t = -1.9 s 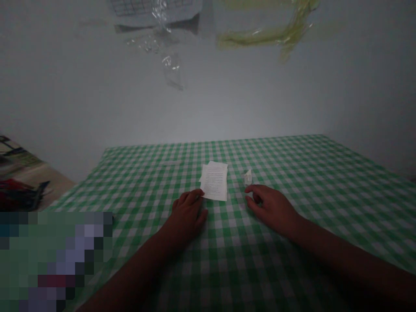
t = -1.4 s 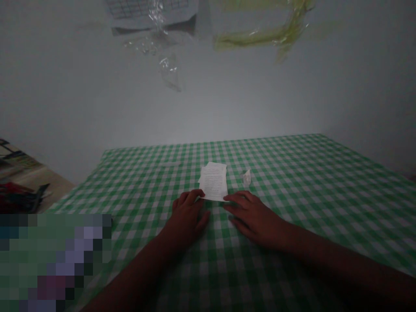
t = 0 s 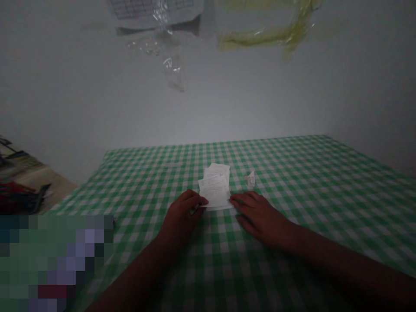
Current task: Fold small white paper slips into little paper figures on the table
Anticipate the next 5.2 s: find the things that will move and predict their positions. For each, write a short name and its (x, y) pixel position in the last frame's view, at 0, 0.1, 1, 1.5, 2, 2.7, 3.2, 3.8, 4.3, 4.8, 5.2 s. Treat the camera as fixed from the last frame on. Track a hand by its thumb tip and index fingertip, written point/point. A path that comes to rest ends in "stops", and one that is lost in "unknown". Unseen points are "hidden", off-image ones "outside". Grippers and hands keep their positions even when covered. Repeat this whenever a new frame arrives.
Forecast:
small white printed paper slip: (214, 192) (215, 192) (225, 213) (232, 235) (233, 232) (229, 230) (228, 230) (238, 238) (242, 241) (245, 240) (239, 235)
left hand: (201, 206)/(207, 204) (200, 205)/(205, 202) (213, 222)/(221, 219) (224, 233)/(226, 228) (219, 220)/(224, 215) (214, 215)/(218, 206) (216, 226)/(219, 218) (222, 249)/(230, 243) (228, 248)/(234, 241) (233, 249)/(240, 238) (218, 240)/(235, 237)
right hand: (241, 218)/(228, 202) (240, 217)/(228, 202) (245, 226)/(234, 225) (253, 228)/(247, 232) (256, 227)/(252, 230) (251, 229)/(245, 229) (249, 229)/(244, 231) (244, 223)/(240, 221) (243, 224)/(237, 214) (240, 221)/(238, 211) (248, 242)/(238, 238)

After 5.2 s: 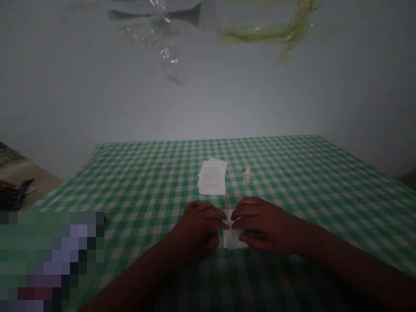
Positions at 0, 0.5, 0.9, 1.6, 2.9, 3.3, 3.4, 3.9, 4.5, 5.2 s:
left hand: (213, 236)/(230, 232) (208, 230)/(221, 226) (206, 231)/(221, 226) (200, 231)/(221, 227) (201, 231)/(223, 218) (201, 232)/(223, 219) (204, 232)/(224, 219) (222, 235)/(224, 216) stops
right hand: (242, 237)/(233, 234) (239, 237)/(224, 225) (238, 236)/(223, 223) (238, 236)/(223, 223) (237, 236)/(222, 221) (238, 236)/(222, 221) (237, 236)/(223, 221) (237, 230)/(226, 222) (242, 226)/(232, 216) (243, 222)/(233, 213)

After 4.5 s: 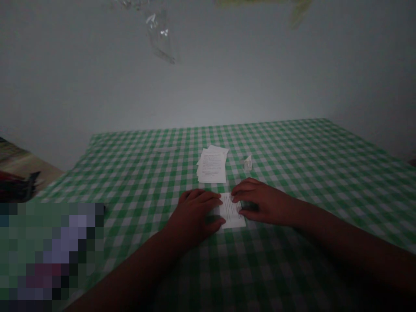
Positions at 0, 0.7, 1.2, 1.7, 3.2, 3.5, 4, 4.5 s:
left hand: (222, 222)/(223, 205) (221, 224)/(223, 206) (221, 224)/(224, 204) (219, 225)/(228, 205) (233, 226)/(228, 207) stops
right hand: (242, 213)/(231, 204) (242, 210)/(232, 201) (238, 194)/(236, 197) (242, 218)/(237, 216) (242, 216)/(241, 207) (242, 202)/(244, 196) (240, 196)/(245, 189) (244, 207)/(247, 199)

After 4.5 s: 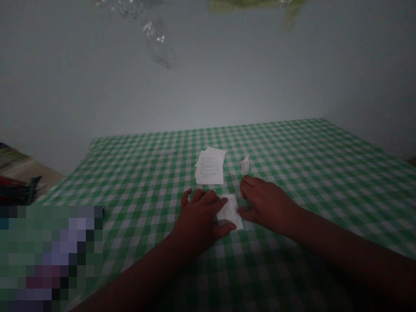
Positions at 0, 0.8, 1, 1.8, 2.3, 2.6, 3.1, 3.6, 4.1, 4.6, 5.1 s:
right hand: (241, 208)/(245, 200) (239, 201)/(244, 193) (242, 210)/(244, 202) (238, 194)/(243, 189) (238, 195)/(244, 191) (238, 192)/(245, 190) (245, 217)/(248, 208) (243, 215)/(248, 205) (246, 224)/(250, 213) (243, 215)/(249, 207) (238, 199)/(246, 194)

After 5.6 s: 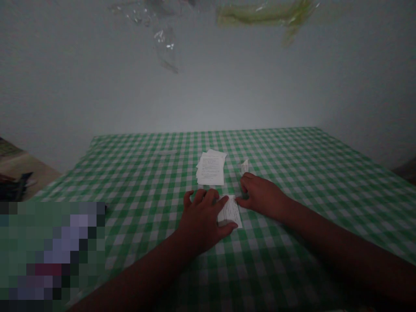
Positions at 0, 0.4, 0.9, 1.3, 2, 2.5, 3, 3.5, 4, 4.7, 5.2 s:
right hand: (239, 199)/(245, 194) (242, 212)/(247, 208) (236, 194)/(244, 193) (240, 202)/(247, 199) (240, 215)/(246, 208) (236, 194)/(246, 193) (245, 227)/(248, 215) (238, 206)/(246, 201) (235, 194)/(244, 193) (243, 222)/(246, 215) (236, 195)/(245, 194)

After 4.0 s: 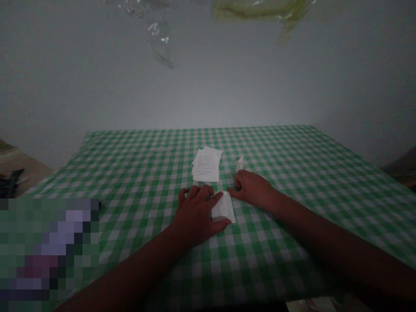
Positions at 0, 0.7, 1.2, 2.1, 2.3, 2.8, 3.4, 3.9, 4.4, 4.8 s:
small white printed paper slip: (222, 207) (223, 207) (222, 207) (221, 202) (221, 199) (220, 199) (222, 202) (220, 204) stops
left hand: (228, 223)/(223, 194) (227, 222)/(223, 194) (227, 222)/(223, 194) (219, 218)/(225, 213) (214, 215)/(223, 214) (206, 213)/(220, 214) (201, 215)/(217, 216) stops
right hand: (230, 191)/(239, 190) (236, 218)/(240, 211) (230, 191)/(240, 191) (230, 195)/(231, 193) (230, 194)/(232, 193) (229, 209)/(226, 204) (235, 212)/(226, 212) (233, 219)/(221, 216) stops

